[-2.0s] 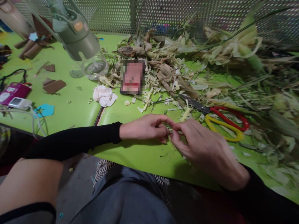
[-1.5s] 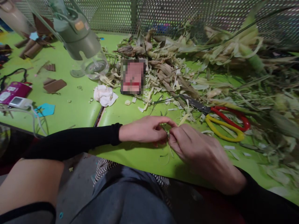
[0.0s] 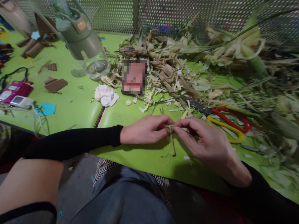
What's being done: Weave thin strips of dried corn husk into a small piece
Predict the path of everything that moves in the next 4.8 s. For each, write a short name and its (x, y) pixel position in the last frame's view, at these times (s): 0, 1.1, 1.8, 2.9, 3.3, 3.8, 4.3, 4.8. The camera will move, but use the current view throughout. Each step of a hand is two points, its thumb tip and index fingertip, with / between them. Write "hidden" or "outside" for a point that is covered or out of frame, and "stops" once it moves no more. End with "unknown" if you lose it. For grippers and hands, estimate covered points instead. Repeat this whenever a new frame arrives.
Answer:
small woven piece of pale corn husk strips: (171, 129) (177, 122) (181, 126) (172, 125) (176, 126) (183, 131) (172, 120) (172, 121)
left hand: (170, 130)/(172, 130) (176, 123)/(182, 119) (172, 130)/(176, 119) (182, 131)/(174, 125) (178, 140)/(172, 137) (187, 138)/(184, 145) (179, 118)/(173, 122) (181, 121)/(174, 127)
right hand: (176, 125)/(174, 128) (179, 119)/(174, 112) (173, 128)/(173, 129) (180, 126)/(177, 125) (174, 125)/(173, 122) (188, 118)/(188, 124) (173, 127)/(173, 129) (173, 127)/(174, 135)

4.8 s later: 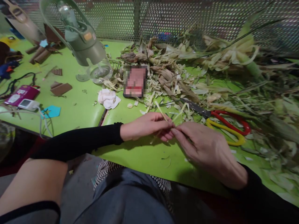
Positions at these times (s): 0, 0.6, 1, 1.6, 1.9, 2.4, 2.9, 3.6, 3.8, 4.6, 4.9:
small woven piece of pale corn husk strips: (171, 124) (167, 120) (172, 124) (178, 127) (174, 116) (178, 126) (180, 124) (173, 133) (178, 132) (176, 119) (175, 120)
left hand: (181, 123)/(174, 129) (180, 122)/(167, 127) (179, 122)/(172, 128) (180, 121)/(178, 129) (175, 118)/(174, 115) (180, 127)/(179, 124) (188, 129)/(173, 124) (175, 140)/(171, 140) (182, 140)/(171, 146) (176, 111)/(181, 117) (183, 118)/(175, 119)
right hand: (173, 130)/(174, 137) (178, 126)/(185, 137) (174, 121)/(176, 131) (183, 117)/(185, 128) (170, 130)/(177, 139) (160, 139)/(167, 152) (182, 121)/(189, 140) (181, 120)/(179, 120) (175, 124)/(182, 136) (185, 120)/(186, 121) (177, 119)/(179, 128)

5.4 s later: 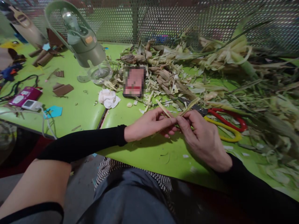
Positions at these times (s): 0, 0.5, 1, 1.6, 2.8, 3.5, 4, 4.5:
small woven piece of pale corn husk strips: (176, 119) (176, 122) (178, 124) (177, 113) (173, 115) (171, 116) (176, 127) (171, 113)
left hand: (180, 118)/(173, 119) (184, 120)/(178, 127) (181, 128)/(176, 132) (172, 109)/(172, 112) (183, 119)/(173, 115) (169, 120)/(176, 120) (186, 133)/(179, 134) (175, 114)/(178, 113)
right hand: (176, 116)/(180, 124) (179, 116)/(187, 130) (178, 117)/(185, 130) (181, 114)/(178, 119) (173, 120)/(170, 130) (179, 110)/(174, 113) (176, 117)/(178, 122) (181, 114)/(181, 114)

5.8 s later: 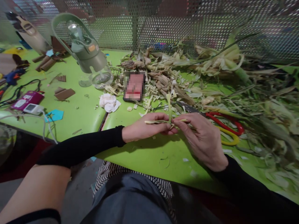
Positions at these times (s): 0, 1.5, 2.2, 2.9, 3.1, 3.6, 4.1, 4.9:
small woven piece of pale corn husk strips: (170, 123) (168, 121) (171, 122) (170, 123) (166, 127) (170, 130) (172, 133) (169, 136)
left hand: (180, 126)/(172, 126) (177, 126)/(170, 125) (174, 124)/(173, 132) (174, 121)/(171, 130) (177, 116)/(171, 133) (172, 131)/(171, 137) (175, 137)/(179, 144) (172, 135)/(180, 142)
right hand: (175, 121)/(172, 124) (172, 124)/(167, 125) (174, 123)/(173, 123) (173, 124)/(172, 126) (171, 127)/(167, 127) (172, 123)/(166, 119) (173, 129)/(169, 131) (174, 134)/(172, 137)

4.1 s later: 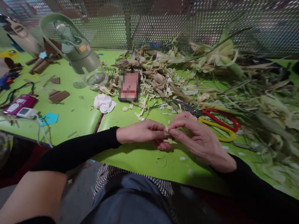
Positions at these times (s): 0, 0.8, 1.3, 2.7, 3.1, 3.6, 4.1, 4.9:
small woven piece of pale corn husk strips: (168, 132) (165, 135) (168, 135) (169, 134) (167, 132) (167, 135) (169, 121) (167, 116)
left hand: (171, 135)/(175, 142) (168, 133)/(176, 140) (170, 142)/(173, 142) (174, 139)/(172, 138) (175, 137)/(176, 137) (169, 140)/(174, 137) (174, 128)/(173, 126) (171, 119)/(170, 112)
right hand: (169, 128)/(165, 130) (170, 132)/(168, 136) (171, 135)/(170, 141) (174, 133)/(169, 138) (175, 131)/(168, 132) (174, 134)/(169, 136) (177, 127)/(168, 124) (161, 128)/(166, 134)

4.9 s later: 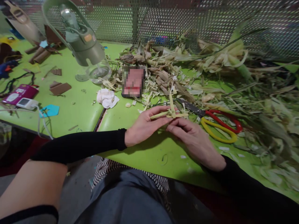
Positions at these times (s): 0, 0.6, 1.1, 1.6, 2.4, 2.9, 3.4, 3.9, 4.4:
small woven piece of pale corn husk strips: (172, 114) (172, 117) (171, 122) (177, 125) (174, 129) (176, 126) (177, 130) (172, 114) (171, 115)
left hand: (176, 117)/(174, 111) (175, 122)/(174, 114) (182, 129)/(173, 126) (180, 129)/(178, 125) (183, 139)/(179, 133) (187, 129)/(177, 131) (184, 132)/(178, 138) (178, 115)/(183, 117) (177, 116)/(174, 114)
right hand: (164, 126)/(169, 133) (174, 115)/(177, 128) (177, 117)/(178, 121) (177, 116)/(180, 116) (173, 119)/(177, 123) (173, 117)/(178, 124) (182, 111)/(193, 129) (165, 125)/(174, 137) (178, 118)/(181, 121)

